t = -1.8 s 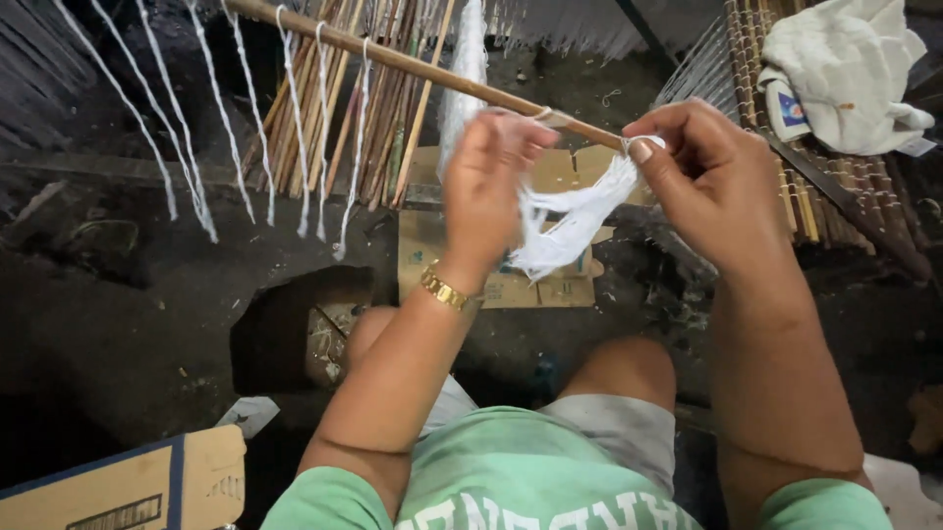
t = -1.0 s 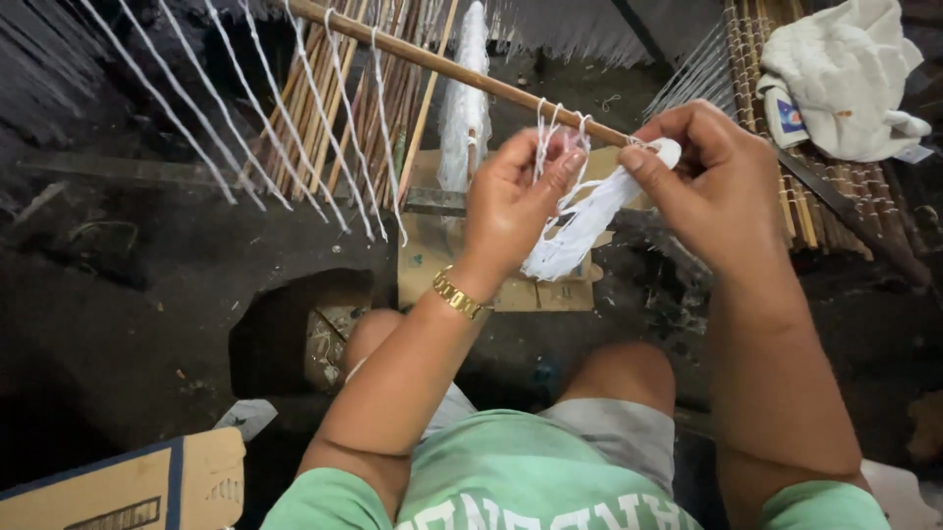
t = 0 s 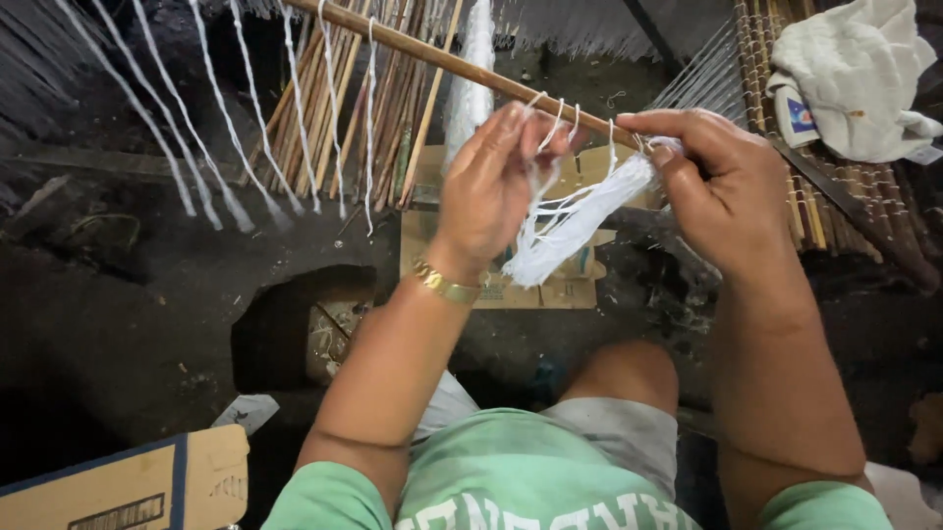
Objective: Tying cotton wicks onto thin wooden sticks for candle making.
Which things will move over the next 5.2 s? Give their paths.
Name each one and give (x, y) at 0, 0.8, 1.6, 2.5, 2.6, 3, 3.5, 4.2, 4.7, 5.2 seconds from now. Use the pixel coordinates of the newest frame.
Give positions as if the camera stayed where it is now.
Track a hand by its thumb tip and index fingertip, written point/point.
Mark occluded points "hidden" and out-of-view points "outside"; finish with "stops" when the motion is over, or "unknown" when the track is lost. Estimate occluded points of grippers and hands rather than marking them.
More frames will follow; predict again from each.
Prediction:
brown wooden stick with wicks: (457, 66) (480, 58) (459, 53) (429, 54) (427, 55) (473, 49) (357, 54) (409, 51) (322, 45) (380, 69)
bundle of white cotton wicks: (582, 218) (600, 203) (634, 194) (636, 173) (646, 164) (602, 205) (605, 215) (593, 212) (614, 215) (616, 229)
left hand: (507, 116)/(531, 153) (458, 94)/(471, 78) (575, 108)/(607, 85) (633, 187)/(617, 165) (638, 174)/(628, 167) (572, 133)/(581, 123) (608, 157)/(623, 137) (565, 124)/(578, 113) (448, 86)/(468, 72) (526, 123)/(545, 113)
right hand: (664, 149)/(626, 122) (665, 128)/(676, 135) (680, 138)/(680, 134) (676, 129)/(651, 122) (680, 124)/(648, 119) (647, 133)/(659, 122) (650, 131)/(647, 121) (639, 154)/(637, 148) (653, 162)/(626, 157) (683, 90)/(669, 97)

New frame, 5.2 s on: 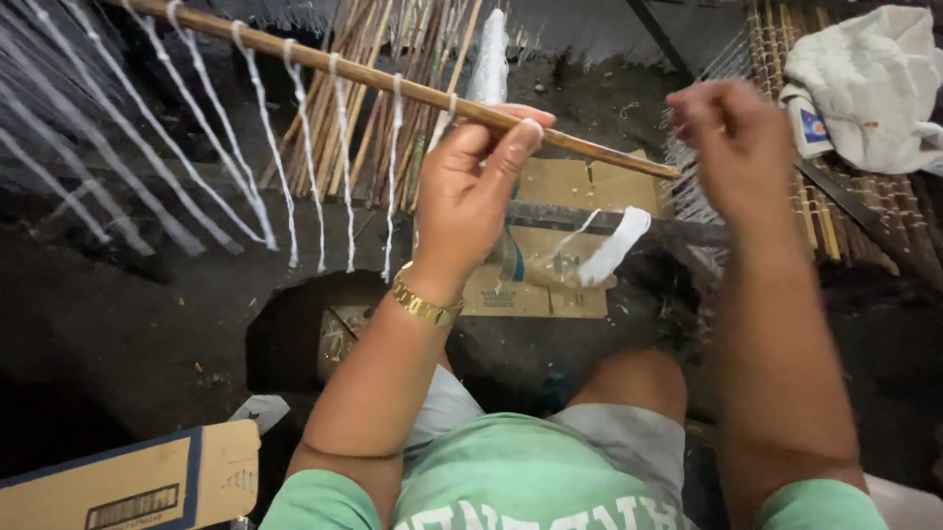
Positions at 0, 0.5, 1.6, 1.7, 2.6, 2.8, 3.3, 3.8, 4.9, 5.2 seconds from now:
brown wooden stick with wicks: (390, 84) (422, 69) (438, 58) (446, 61) (432, 58) (485, 55) (500, 46) hidden (776, 117) (770, 115)
left hand: (530, 135)/(549, 125) (618, 174)/(631, 155) (621, 177)/(630, 159) (627, 178)/(627, 165) (590, 143)/(601, 175) (593, 141)/(615, 157) (621, 139)/(649, 163) (583, 249)/(584, 272) (498, 351)/(496, 355) (498, 352)/(494, 357)
right hand: (689, 102)/(676, 108) (643, 148)/(622, 137) (629, 135)/(659, 145) (640, 134)/(651, 147) (691, 143)/(658, 128) (691, 151)/(669, 123) (716, 146)/(698, 127) (916, 32)/(940, 42) (762, 226)/(765, 206) (758, 223)/(766, 206)

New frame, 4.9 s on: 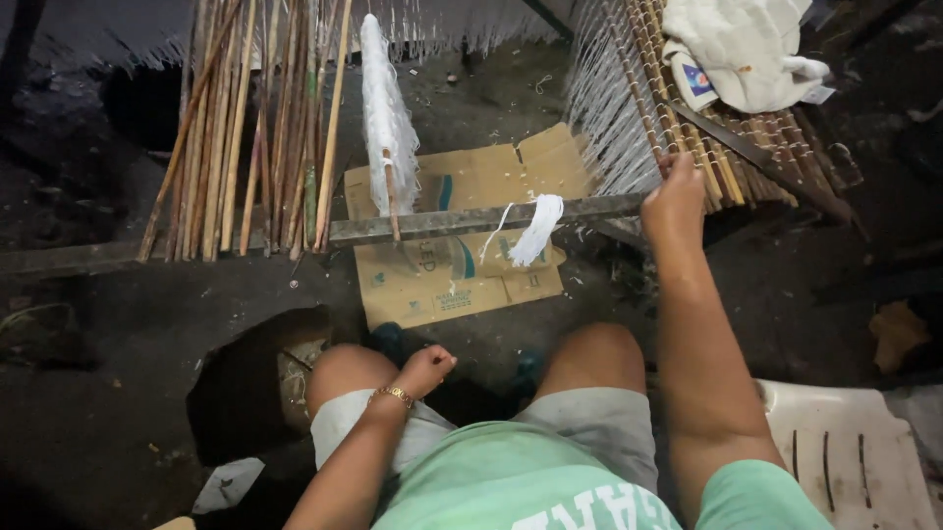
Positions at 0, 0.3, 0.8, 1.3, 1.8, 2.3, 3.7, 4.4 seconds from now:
pale wooden stick: (334, 121) (334, 121) (334, 121) (334, 121) (334, 121) (333, 109) (625, 338) (631, 279)
bundle of white cotton wicks: (538, 228) (538, 228) (538, 228) (522, 218) (302, 269) (304, 274) (456, 258) (474, 270)
left hand: (453, 359)/(452, 364) (453, 361)/(450, 366) (464, 343)/(462, 348) (451, 233)/(465, 232) (299, 228)/(292, 220) (290, 237)/(297, 233) (444, 209)/(455, 205) (491, 220)/(492, 208)
right hand: (665, 188)/(663, 168) (662, 185)/(665, 168) (591, 170)/(605, 160) (521, 180)/(514, 143) (350, 189)/(341, 181) (326, 180)/(320, 180) (513, 262)/(535, 278) (517, 230)/(535, 229)

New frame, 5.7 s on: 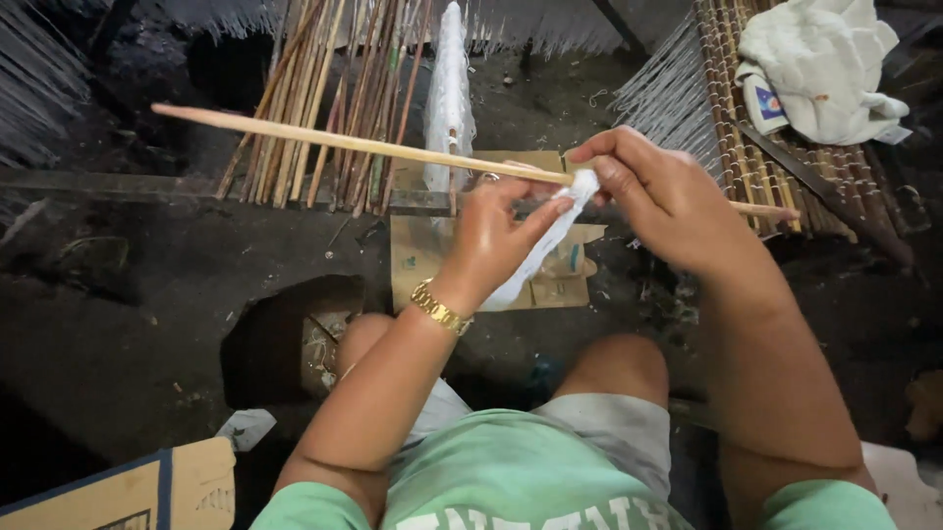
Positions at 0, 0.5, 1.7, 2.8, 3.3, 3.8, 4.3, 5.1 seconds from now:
pale wooden stick: (474, 163) (492, 145) (483, 135) (491, 130) (508, 129) (547, 117) (583, 120) (577, 127)
bundle of white cotton wicks: (542, 241) (555, 242) (556, 225) (562, 223) (559, 218) (600, 210) (622, 218) (584, 212)
left hand: (571, 205)/(567, 190) (495, 169)/(505, 180) (491, 161)/(512, 161) (533, 184)/(544, 181) (523, 157)/(533, 154) (494, 130)/(520, 151) (488, 118)/(498, 125) (369, 97)/(387, 86)
right hand: (600, 163)/(573, 161) (623, 181)/(591, 164) (594, 183)/(596, 156) (602, 175)/(604, 159) (614, 175)/(611, 152) (638, 146)/(630, 142) (668, 151)/(663, 145) (642, 154)/(652, 152)

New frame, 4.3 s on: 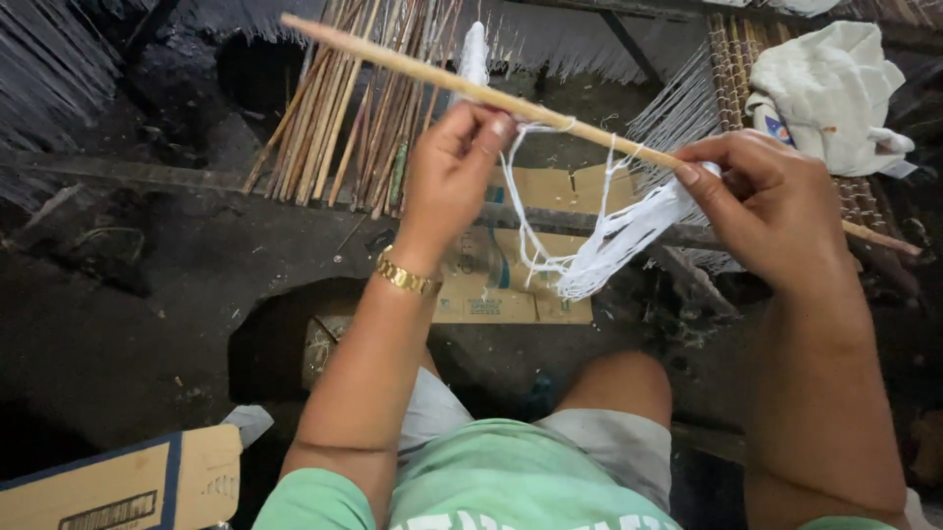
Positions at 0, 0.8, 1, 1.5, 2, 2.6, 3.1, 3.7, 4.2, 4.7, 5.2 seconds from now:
pale wooden stick: (601, 137) (593, 144) (613, 157) (616, 112) (620, 52) (467, 127) (449, 108) (487, 103) (437, 110) (448, 99) (438, 99)
bundle of white cotton wicks: (634, 231) (597, 225) (627, 240) (648, 226) (674, 208) (575, 231) (586, 233) (588, 227) (588, 224) (582, 232) (595, 226)
left hand: (512, 129)/(521, 136) (401, 105)/(419, 95) (397, 108)/(418, 100) (394, 174)/(423, 203) (516, 48)/outside (598, 188)/(597, 186) (593, 193)/(601, 187) (590, 201)/(590, 184) (589, 180)/(591, 199) (568, 170)/(577, 181) (524, 146)/(540, 121)
right hand: (681, 169)/(676, 164) (655, 172)/(664, 171) (671, 183)/(675, 180) unknown

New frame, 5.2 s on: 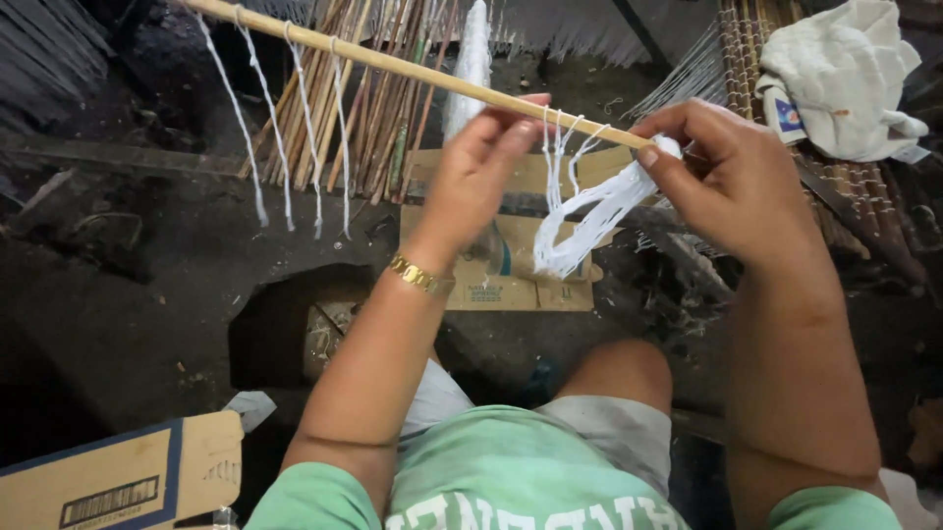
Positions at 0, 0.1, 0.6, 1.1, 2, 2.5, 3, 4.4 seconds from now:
pale wooden stick: (442, 79) (433, 81) (470, 76) (478, 88) (381, 89) (424, 82) (444, 89) (462, 85)
bundle of white cotton wicks: (604, 213) (600, 216) (590, 220) (615, 209) (591, 220) (600, 230) (593, 223) (598, 235)
left hand: (531, 130)/(548, 103) (549, 154)/(557, 146) (518, 115)/(536, 146) (387, 95)/(408, 84) (590, 149)/(611, 124) (591, 186)/(604, 177) (598, 192)/(583, 170) (599, 198)/(598, 180)
right hand: (647, 155)/(639, 144) (647, 155)/(638, 146) (631, 147)/(620, 141) (655, 156)/(654, 150) (661, 172)/(635, 153) (634, 162)/(629, 163) (638, 158)/(627, 160) (620, 171)/(636, 169)

